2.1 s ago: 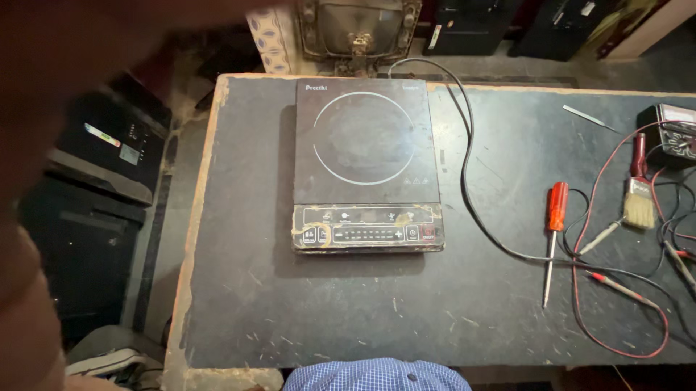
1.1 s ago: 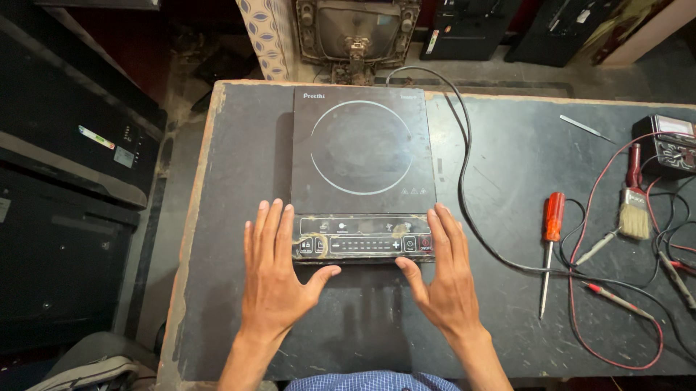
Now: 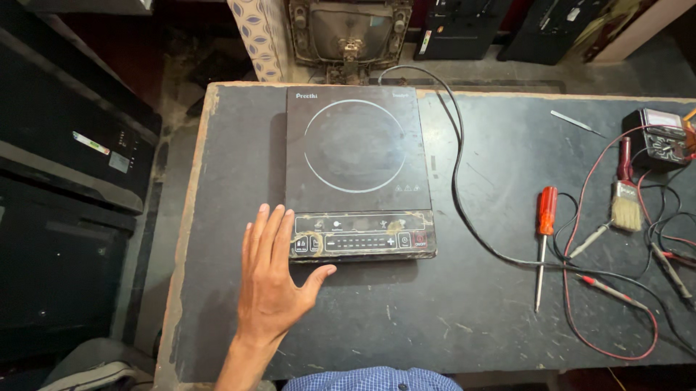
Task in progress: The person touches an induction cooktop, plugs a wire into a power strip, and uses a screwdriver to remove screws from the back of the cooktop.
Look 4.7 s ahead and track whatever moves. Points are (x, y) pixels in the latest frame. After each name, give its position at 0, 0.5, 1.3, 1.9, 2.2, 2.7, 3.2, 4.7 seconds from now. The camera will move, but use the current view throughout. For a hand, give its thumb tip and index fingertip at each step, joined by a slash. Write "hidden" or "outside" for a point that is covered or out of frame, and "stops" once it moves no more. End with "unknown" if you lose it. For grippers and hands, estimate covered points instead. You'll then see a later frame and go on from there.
left hand: (331, 268)/(288, 213) (336, 265)/(292, 211) (335, 266)/(290, 210) (347, 274)/(303, 208) (335, 264)/(277, 211) (326, 265)/(276, 214) (330, 268)/(280, 215) (327, 269)/(275, 216)
right hand: (551, 204)/(587, 168) (553, 177)/(587, 132) (527, 156)/(559, 100) (414, 235)/(447, 187) (406, 259)/(450, 218) (407, 260)/(447, 225) (407, 261)/(440, 227) (405, 264)/(440, 229)

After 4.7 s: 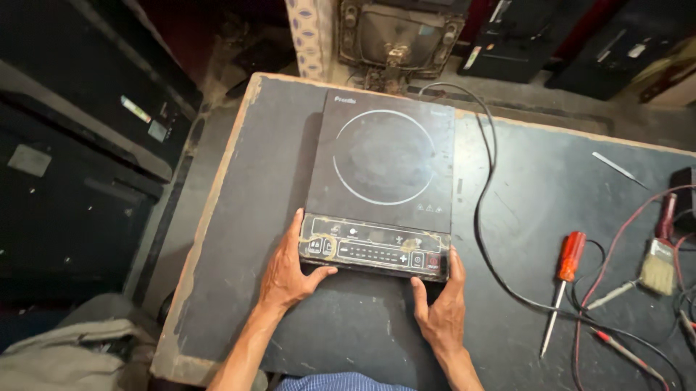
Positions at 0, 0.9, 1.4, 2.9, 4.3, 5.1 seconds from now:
right hand: (415, 278)/(457, 250) (415, 276)/(452, 249) (414, 278)/(443, 255) (413, 278)/(441, 258) (404, 277)/(433, 257) (401, 277)/(432, 258)

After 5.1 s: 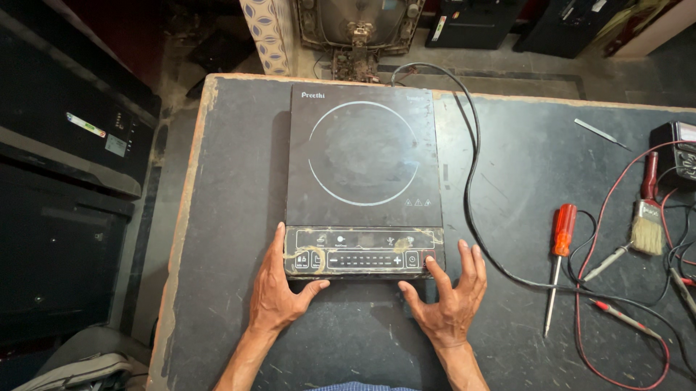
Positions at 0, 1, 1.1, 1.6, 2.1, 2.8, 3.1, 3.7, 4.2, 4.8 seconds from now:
right hand: (399, 281)/(429, 259) (398, 282)/(429, 259) (398, 282)/(428, 259) (398, 283)/(428, 259) (398, 285)/(429, 259) (399, 283)/(427, 261) (397, 284)/(426, 260) (387, 291)/(412, 261) (402, 280)/(429, 260) (399, 279)/(428, 260)

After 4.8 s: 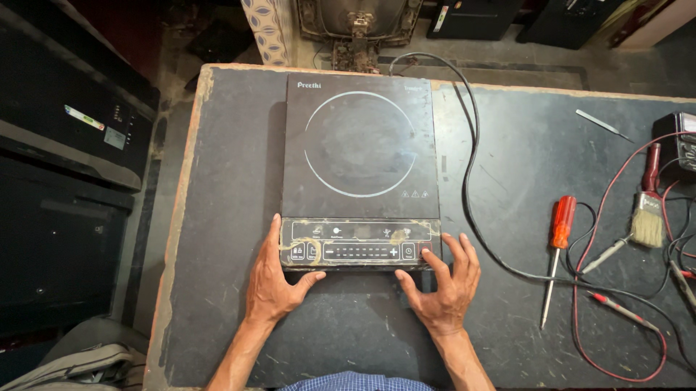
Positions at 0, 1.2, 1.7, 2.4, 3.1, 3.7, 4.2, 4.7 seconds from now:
left hand: (325, 273)/(272, 215) (325, 274)/(272, 215) (326, 274)/(272, 215) (326, 274)/(273, 216) (326, 274)/(273, 217) (326, 274)/(272, 216) (326, 273)/(273, 215) (351, 210)/(306, 154)
right hand: (397, 270)/(426, 250) (426, 248)/(419, 241) stops

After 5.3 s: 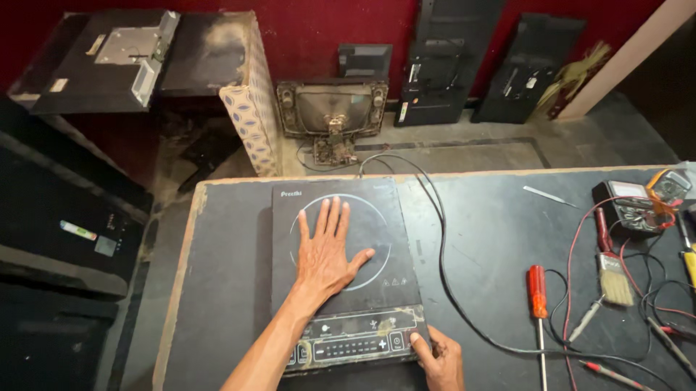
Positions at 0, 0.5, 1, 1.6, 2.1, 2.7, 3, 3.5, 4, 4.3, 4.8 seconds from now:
left hand: (372, 252)/(342, 204) (373, 250)/(345, 203) (265, 308)/(212, 280) (293, 384)/(253, 339) stops
right hand: (415, 335)/(410, 326) (414, 335)/(407, 327) (413, 337)/(405, 332) (412, 340)/(402, 334) (415, 339)/(401, 344) stops

